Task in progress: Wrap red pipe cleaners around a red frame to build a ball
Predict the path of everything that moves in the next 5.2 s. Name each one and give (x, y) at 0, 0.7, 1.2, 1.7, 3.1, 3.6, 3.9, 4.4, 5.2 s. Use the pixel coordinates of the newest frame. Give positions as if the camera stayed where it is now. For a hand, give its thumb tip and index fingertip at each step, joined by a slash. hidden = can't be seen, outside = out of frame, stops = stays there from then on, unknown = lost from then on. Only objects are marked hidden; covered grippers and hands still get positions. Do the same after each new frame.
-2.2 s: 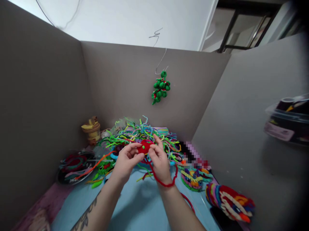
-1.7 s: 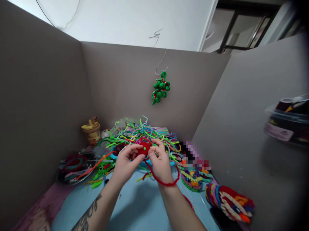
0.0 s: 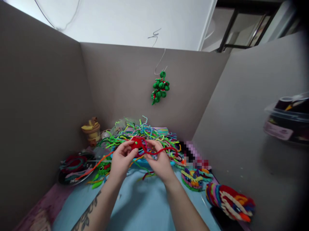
red pipe cleaner ball with loose tail: (138, 144) (143, 148) (145, 153) (147, 149) (128, 140) (131, 141) (138, 144) (141, 147) (147, 141)
left hand: (138, 149)/(135, 143) (141, 154)/(140, 149) (143, 157)/(142, 152) (139, 151)/(138, 146) (127, 145)/(122, 143) (129, 145)/(123, 144) (136, 149)/(131, 148) (141, 152)/(136, 151) (143, 155)/(145, 153)
right hand: (146, 153)/(147, 142) (148, 149)/(150, 150) (153, 147)/(153, 148) (156, 143)/(152, 145) (179, 136)/(173, 138) (158, 145)/(162, 144) (153, 148)/(155, 150) (147, 153)/(145, 152) (152, 145)/(149, 146)

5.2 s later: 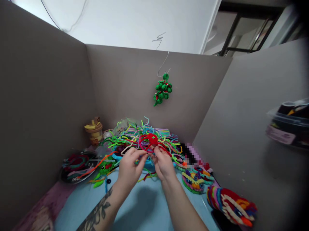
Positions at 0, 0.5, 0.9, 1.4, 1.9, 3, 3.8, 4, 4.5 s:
red pipe cleaner ball with loose tail: (150, 141) (144, 143) (144, 143) (155, 140) (147, 143) (142, 147) stops
left hand: (145, 155)/(147, 154) (144, 156)/(146, 157) (144, 154)/(145, 155) (146, 157)/(145, 161) (130, 153)/(130, 152) (142, 151)/(139, 146) (144, 153)/(139, 149) (143, 152)/(138, 149) (144, 153)/(140, 150)
right hand: (154, 146)/(151, 147) (146, 151)/(142, 144) (148, 150)/(145, 147) (159, 146)/(156, 151) (153, 147)/(150, 149) (150, 150)/(146, 152) (149, 151)/(146, 149) (148, 152)/(145, 150) (149, 153)/(145, 154)

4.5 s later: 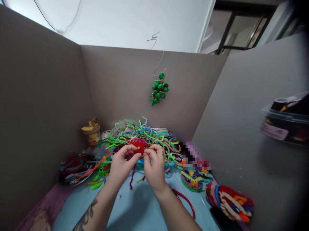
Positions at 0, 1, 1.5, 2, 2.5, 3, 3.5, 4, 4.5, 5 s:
red pipe cleaner ball with loose tail: (139, 146) (132, 145) (134, 144) (132, 142) (138, 145) (136, 144) (132, 143) (137, 145) (142, 149) (143, 151)
left hand: (141, 154)/(137, 151) (131, 146)/(126, 144) (134, 147)/(129, 146) (130, 146)/(126, 145) (137, 149)/(132, 148) (136, 149)/(132, 148) (135, 149)/(130, 147) (138, 150)/(133, 148) (142, 154)/(140, 154) (142, 156)/(142, 156)
right hand: (146, 153)/(143, 154) (132, 168)/(124, 165) (141, 158)/(133, 154) (144, 152)/(145, 149) (141, 154)/(142, 151) (138, 155)/(144, 146) (131, 170)/(126, 173) (144, 155)/(140, 151) (145, 152)/(148, 150) (149, 149)/(150, 145)

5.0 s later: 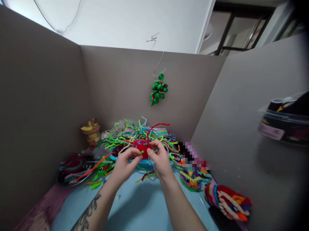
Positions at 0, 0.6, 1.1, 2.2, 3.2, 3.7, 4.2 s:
red pipe cleaner ball with loose tail: (142, 151) (144, 146) (142, 147) (137, 143) (142, 150) (139, 151) (139, 148)
left hand: (142, 156)/(141, 156) (141, 154)/(139, 150) (141, 153)/(138, 150) (136, 150)/(132, 147) (143, 155)/(139, 151) (139, 154)/(134, 150) (138, 152)/(136, 150)
right hand: (148, 149)/(149, 145) (150, 146)/(150, 151) (151, 145)/(150, 144) (149, 147)/(149, 147) (152, 145)/(153, 145) (161, 145)/(158, 141) (164, 147)/(161, 143)

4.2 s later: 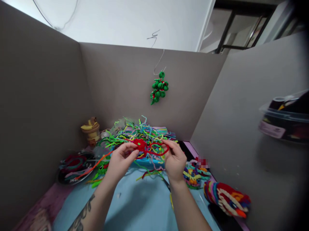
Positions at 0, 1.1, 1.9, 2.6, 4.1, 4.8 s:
red pipe cleaner ball with loose tail: (140, 147) (144, 148) (137, 141) (134, 141) (142, 143) (141, 144)
left hand: (139, 151)/(137, 149) (142, 155)/(139, 149) (137, 148)/(129, 142) (136, 151)/(133, 142) (140, 159)/(145, 153) (135, 151)/(140, 148)
right hand: (165, 146)/(162, 142) (148, 150)/(150, 151) (134, 159)/(137, 160) (134, 164)/(133, 162) (150, 148)/(150, 148) (149, 149)/(149, 147)

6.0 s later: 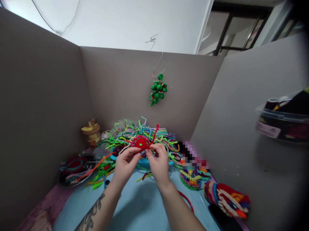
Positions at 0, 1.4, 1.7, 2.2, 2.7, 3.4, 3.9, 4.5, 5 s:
red pipe cleaner ball with loose tail: (140, 143) (143, 152) (143, 152) (147, 146) (138, 145) (135, 144) (141, 148) stops
left hand: (140, 154)/(140, 151) (142, 154)/(136, 154) (140, 155)/(135, 154) (143, 157)/(144, 153) (140, 152)/(139, 150) (134, 149)/(132, 146) (140, 152)/(138, 150) stops
right hand: (147, 149)/(147, 148) (149, 146)/(151, 152) (148, 147)/(151, 155) unknown

